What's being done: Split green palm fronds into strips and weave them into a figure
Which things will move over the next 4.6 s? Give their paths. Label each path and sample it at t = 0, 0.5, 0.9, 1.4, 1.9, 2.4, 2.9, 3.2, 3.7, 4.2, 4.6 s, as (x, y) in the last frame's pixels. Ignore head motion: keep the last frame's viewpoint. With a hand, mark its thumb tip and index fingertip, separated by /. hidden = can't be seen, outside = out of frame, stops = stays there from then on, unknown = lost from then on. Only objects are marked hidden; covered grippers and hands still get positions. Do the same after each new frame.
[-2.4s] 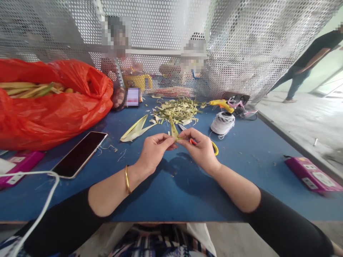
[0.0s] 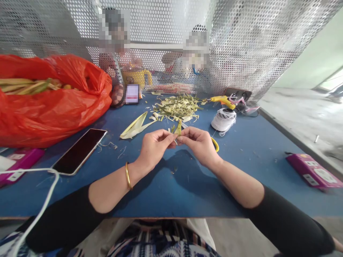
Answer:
small folded green palm leaf piece: (178, 131) (179, 133) (180, 130) (175, 110) (171, 108) (172, 109) (175, 112) (176, 112) (175, 112) (171, 107) (171, 108)
scissors with red and yellow handles: (201, 139) (201, 139) (201, 139) (198, 136) (197, 133) (197, 129) (197, 130) (197, 130) (197, 130) (197, 129) (193, 129)
left hand: (180, 133)/(177, 140) (181, 135)/(176, 137) (181, 135)/(176, 136) (177, 110)/(172, 114) (171, 109)/(169, 113) (169, 110)/(169, 111) (174, 114)/(174, 116) (175, 113)/(174, 116) (174, 113)/(174, 116) (168, 106)/(169, 107) (169, 108)/(172, 108)
right hand: (177, 137)/(180, 139) (177, 138)/(180, 141) (176, 137)/(180, 141) (197, 142)/(194, 138) (199, 141)/(194, 133) (189, 137)/(189, 128) (187, 136)/(187, 135) (188, 135)/(189, 138) (188, 133)/(193, 139) (186, 135)/(187, 128) (186, 136)/(189, 126)

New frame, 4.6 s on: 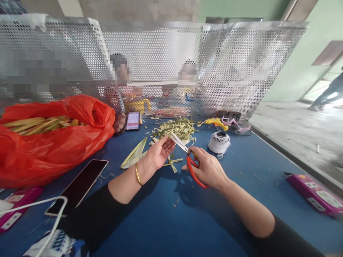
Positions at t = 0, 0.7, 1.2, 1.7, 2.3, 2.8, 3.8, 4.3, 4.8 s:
small folded green palm leaf piece: (169, 136) (167, 142) (168, 141) (170, 140) (177, 144) (183, 161) (185, 162) (177, 163) (181, 166)
scissors with red and yellow handles: (190, 156) (190, 157) (190, 158) (189, 158) (195, 168) (199, 171) stops
left hand: (167, 137)/(170, 137) (171, 141)/(172, 140) (171, 142)/(173, 140) (170, 141)/(172, 139) (179, 141)/(174, 144) (186, 161)/(183, 165) (188, 165)/(186, 163) (181, 159)/(180, 164) (182, 165)/(184, 169)
right hand: (184, 163)/(187, 152) (184, 161)/(188, 154) (183, 161)/(188, 154) (184, 161)/(187, 156) (196, 168)/(200, 168) (181, 166)/(187, 166) (181, 168)/(183, 167) (209, 163)/(204, 162) (203, 159)/(201, 160)

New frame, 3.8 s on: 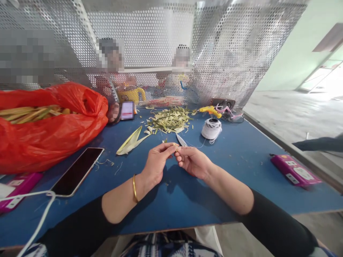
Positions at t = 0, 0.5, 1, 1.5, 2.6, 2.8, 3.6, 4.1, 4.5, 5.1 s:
small folded green palm leaf piece: (176, 146) (170, 146) (173, 150) (173, 149) (177, 158) (176, 158) (171, 150) stops
scissors with red and yellow handles: (183, 143) (183, 143) (183, 143) (183, 143) (183, 143) (183, 143) (183, 143) (210, 171) (215, 178) (207, 167)
left hand: (179, 147)/(177, 146) (174, 143)/(172, 148) (175, 149)/(176, 152) (172, 149)/(175, 152) (180, 155)/(181, 159) (178, 157)/(180, 160) (171, 149)/(174, 151) (169, 146)/(171, 149) (170, 147)/(172, 150) (172, 147)/(175, 150)
right hand: (173, 151)/(175, 150) (202, 148)/(197, 147) (196, 144)/(194, 146) (198, 148)/(195, 148) (172, 174)/(173, 175) (170, 182)/(174, 186) (206, 137)/(210, 128) (209, 177)/(204, 163) (213, 163)/(208, 176) (204, 169)/(207, 163)

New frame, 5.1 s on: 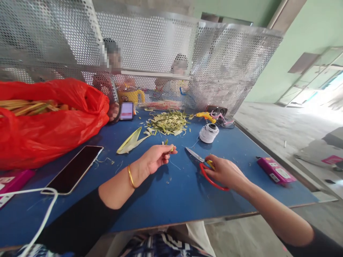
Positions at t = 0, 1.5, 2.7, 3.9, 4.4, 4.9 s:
small folded green palm leaf piece: (173, 148) (184, 140) (179, 142) (177, 147) stops
cross-shaped woven palm strip figure: (165, 143) (170, 149) (176, 148) stops
short length of white thread: (176, 166) (182, 182) stops
left hand: (172, 147)/(176, 150) (172, 146)/(165, 155) (174, 149)/(175, 149) (175, 146)/(177, 144) stops
right hand: (201, 168)/(203, 163) (183, 141)/(183, 141) (179, 144)/(180, 144) (181, 145)/(177, 147) (177, 147)/(180, 148) (177, 147)/(179, 150)

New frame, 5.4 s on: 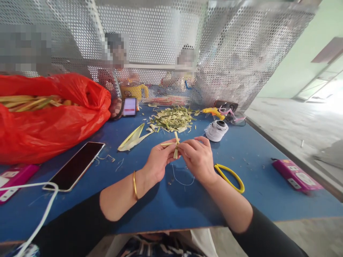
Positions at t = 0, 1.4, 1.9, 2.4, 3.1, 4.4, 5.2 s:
cross-shaped woven palm strip figure: (176, 144) (177, 145) (179, 150) (182, 148) (182, 148) (180, 152) (177, 151)
left hand: (180, 144)/(180, 141) (182, 146)/(181, 145) (185, 150)/(186, 150) (188, 149)/(185, 146) (189, 151)/(183, 150) (185, 150)/(183, 151) (184, 154)/(183, 154)
right hand: (181, 147)/(177, 150) (181, 151)/(175, 155) (183, 148)/(184, 152) (186, 145)/(185, 148) (186, 146)/(185, 140) (186, 146)/(183, 152) (182, 148)/(183, 156)

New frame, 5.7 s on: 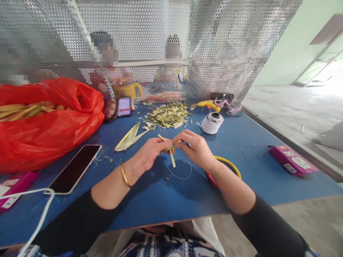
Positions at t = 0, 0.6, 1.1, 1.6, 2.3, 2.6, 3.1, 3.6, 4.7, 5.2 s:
cross-shaped woven palm strip figure: (171, 146) (174, 148) (174, 148) (175, 144) (165, 137) (153, 140) (154, 142) (158, 146) (166, 151) (161, 151)
short length of white thread: (182, 178) (182, 178) (182, 178) (182, 178) (182, 178) (171, 172) (170, 168) (165, 143) hidden hidden
left hand: (175, 145)/(174, 148) (178, 146)/(177, 147) (178, 144)/(177, 148) (179, 144)/(179, 146) (168, 136)/(168, 139) (156, 137)/(157, 139) (157, 139)/(159, 141) (162, 143)/(164, 145) (170, 151)/(169, 154) (165, 153)/(166, 155)
right hand: (176, 142)/(173, 145) (179, 141)/(180, 146) (180, 140)/(179, 145) (181, 139)/(181, 143) (184, 137)/(182, 135) (175, 177)/(176, 172) (178, 168)/(177, 171) (166, 145)/(170, 146) (169, 147)/(173, 150) (170, 152)/(168, 159)

